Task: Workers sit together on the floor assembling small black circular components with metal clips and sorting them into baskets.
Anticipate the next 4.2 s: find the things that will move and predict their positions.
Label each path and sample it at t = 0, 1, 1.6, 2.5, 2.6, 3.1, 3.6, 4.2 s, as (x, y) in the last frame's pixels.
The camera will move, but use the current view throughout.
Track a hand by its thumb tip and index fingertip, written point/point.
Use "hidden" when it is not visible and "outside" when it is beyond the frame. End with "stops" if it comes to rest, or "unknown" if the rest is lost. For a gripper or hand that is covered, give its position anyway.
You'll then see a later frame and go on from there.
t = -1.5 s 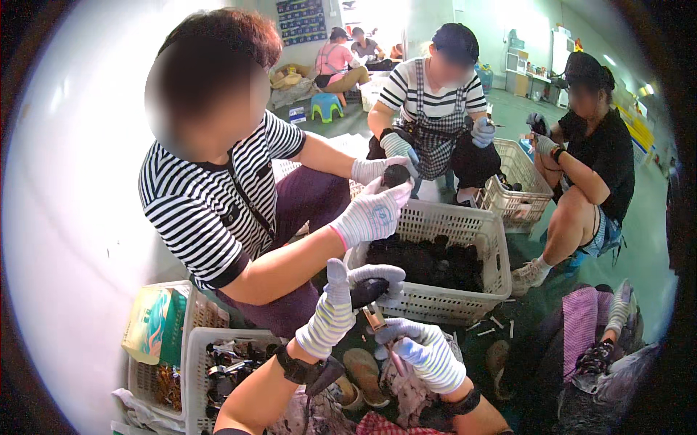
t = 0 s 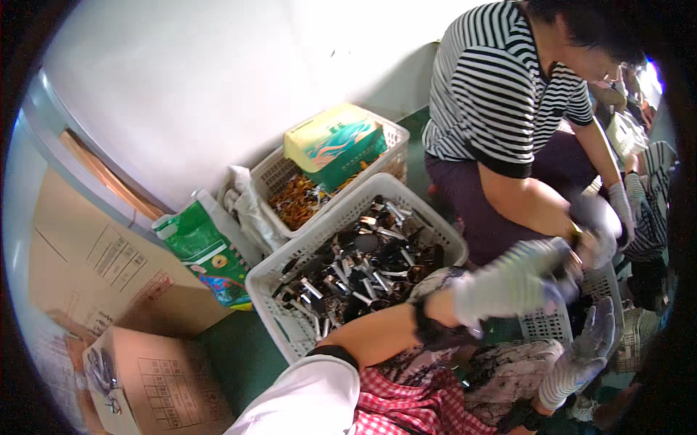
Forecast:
left hand: (556, 296)/(564, 276) (332, 279)/(339, 278) (544, 371)/(545, 370) outside outside outside (272, 314)/(280, 314) (355, 241)/(359, 247)
right hand: (606, 362)/(613, 311) (624, 364)/(620, 349) (609, 382)/(609, 370) outside outside outside (511, 423)/(510, 419) outside

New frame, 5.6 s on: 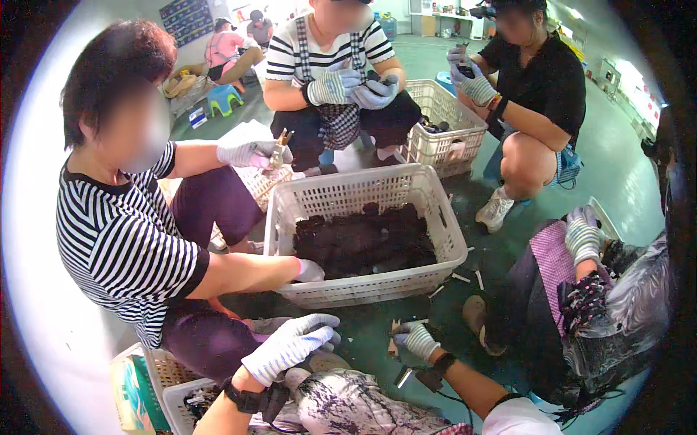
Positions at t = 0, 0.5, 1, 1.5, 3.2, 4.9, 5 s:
metal clip with silver stem: (394, 339) (331, 300) (316, 312) hidden (306, 248) (306, 278) (310, 269)
stack of black round discs: hidden hidden hidden hidden (337, 318) (326, 286) (317, 285)
left hand: (333, 333)/(337, 324) (337, 341)/(344, 335) (303, 341)/(311, 335) (279, 236)/(286, 226) (308, 285)/(324, 265) (335, 297)/(342, 270) (330, 300)/(340, 273)
right hand: (395, 339)/(393, 332) (357, 286)/(343, 272) (353, 189)/(354, 190) (359, 238)/(360, 215) (334, 340)/(303, 306) (306, 260)/(295, 232) (312, 254)/(301, 230)

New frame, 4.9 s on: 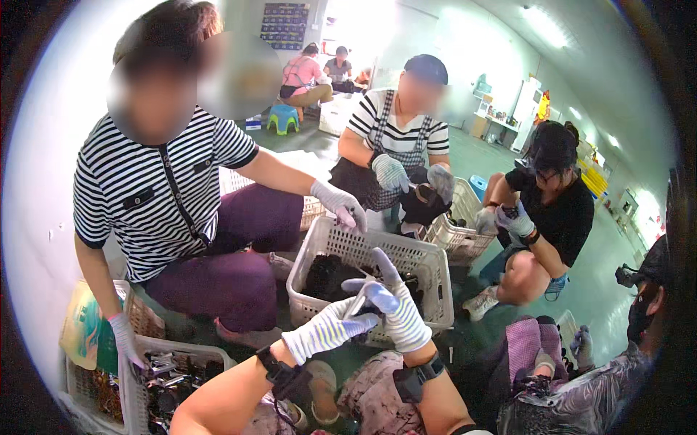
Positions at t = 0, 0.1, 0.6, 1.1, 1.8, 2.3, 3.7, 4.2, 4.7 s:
metal clip with silver stem: (359, 299) (366, 294) (370, 302) (358, 330) (345, 357) (347, 352) (337, 354) (343, 335) (349, 347)
stack of black round discs: (372, 310) (366, 307) (333, 294) (306, 292) (306, 312) (297, 310) (292, 311) (297, 304) (301, 314)
left hand: (375, 320)/(382, 303) (371, 320)/(379, 305) (327, 282)/(347, 267) (292, 271)/(325, 261) (304, 298)/(332, 281) (298, 293)/(322, 280) (306, 332)/(318, 296) (301, 315)/(317, 291) (295, 306)/(321, 284)
right hand: (375, 285)/(365, 265) (379, 283)/(370, 265) (348, 316)/(354, 292) (386, 341)/(349, 327) (354, 359)/(327, 352) (352, 337)/(326, 347) (323, 331)/(318, 354) (343, 323)/(318, 341) (342, 346)/(326, 349)

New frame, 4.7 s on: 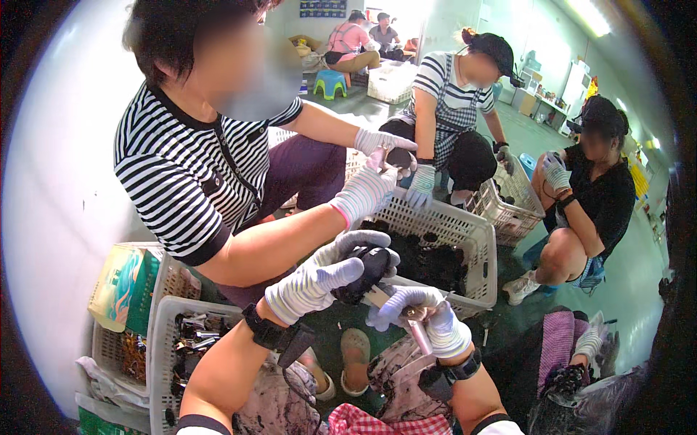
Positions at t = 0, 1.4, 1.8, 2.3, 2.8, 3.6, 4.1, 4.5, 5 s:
metal clip with silver stem: (411, 315) (405, 326) (429, 289) (326, 285) (159, 411) hidden hidden hidden hidden
stack of black round discs: (362, 273) (362, 287) (355, 312) (297, 323) (193, 431) (197, 423) (204, 399) (388, 311) (381, 317)
metal clip with silver stem: hidden hidden hidden hidden hidden hidden hidden (469, 360) (478, 337)
black round disc: hidden hidden (432, 242) (328, 219) (143, 405) hidden hidden hidden hidden
left hand: (359, 264)/(386, 241) (378, 307)/(393, 273) (374, 294)/(388, 293) (307, 336)/(324, 319) (172, 418)/(177, 415) (214, 422)/(201, 410) (189, 416)/(195, 364) (380, 297)/(388, 274) (370, 288)/(391, 289)
right hand: (403, 314)/(384, 316) (399, 305)/(380, 319) (462, 271)/(403, 267) (460, 295)/(444, 225) (428, 273)/(414, 239) (434, 271)/(418, 242) (488, 318)/(477, 318) (418, 354)/(424, 352) (428, 363)/(436, 357)

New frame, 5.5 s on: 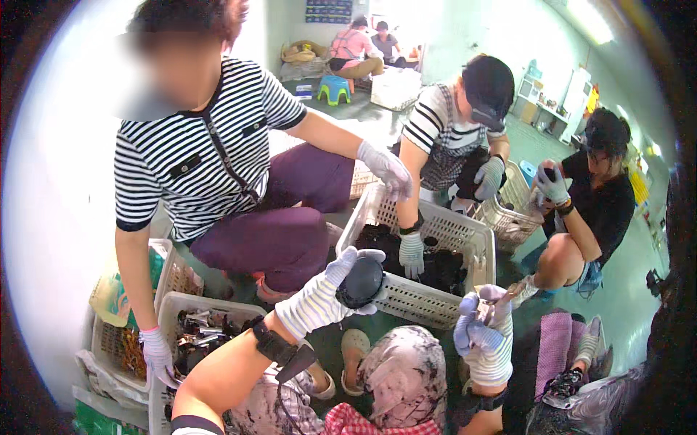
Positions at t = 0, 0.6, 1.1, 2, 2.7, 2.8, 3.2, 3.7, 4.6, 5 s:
stack of black round discs: (360, 282) (351, 273) (356, 282) (366, 302) (393, 315) (381, 311) (187, 405) outside outside outside
metal clip with silver stem: (488, 307) (340, 344) (360, 354) (425, 334) (395, 350) (335, 347) (113, 385) (180, 433) outside (194, 429)
black round disc: hidden hidden hidden hidden hidden hidden (109, 340) (183, 416) outside hidden
left hand: (348, 245)/(381, 255) (328, 262)/(374, 244) (339, 281)/(373, 257) (378, 333)/(396, 295) (404, 334)/(408, 311) (399, 322)/(403, 309) (171, 393)/(182, 375) outside outside/(216, 434) (206, 429)/(213, 428)
right hand: (471, 326)/(481, 296) (399, 349)/(363, 346) (395, 332)/(362, 338) (395, 312)/(376, 330) (440, 306)/(426, 291) (458, 313)/(440, 273) (462, 284)/(442, 265) (461, 283)/(434, 265) (461, 284)/(430, 270) (462, 300)/(425, 290)

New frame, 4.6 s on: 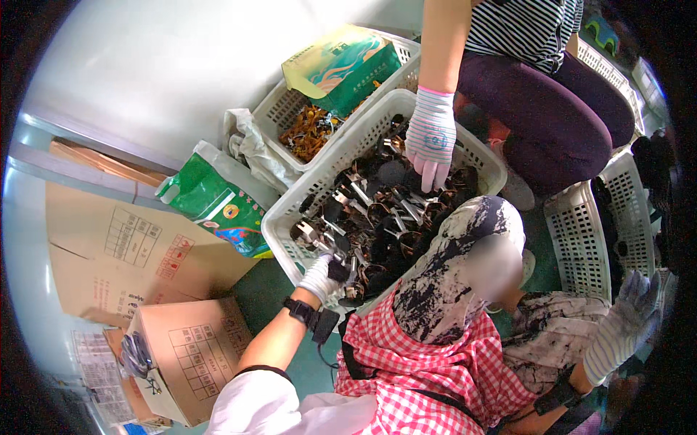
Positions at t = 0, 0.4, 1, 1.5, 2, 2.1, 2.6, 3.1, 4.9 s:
stack of black round discs: (339, 271) (336, 257) (402, 263) (629, 262) (627, 263) (623, 261) (607, 283) (606, 284) (650, 263)
small bunch of black round discs: hidden hidden hidden hidden hidden hidden (651, 293) hidden (633, 321)
left hand: (331, 249)/(337, 249) (326, 237)/(334, 240) (327, 262)/(330, 249) (652, 197)/(652, 228) (643, 241)/(635, 249) (637, 242)/(630, 249) (619, 261)/(607, 282) (614, 270)/(607, 288) (663, 254)/(653, 256)

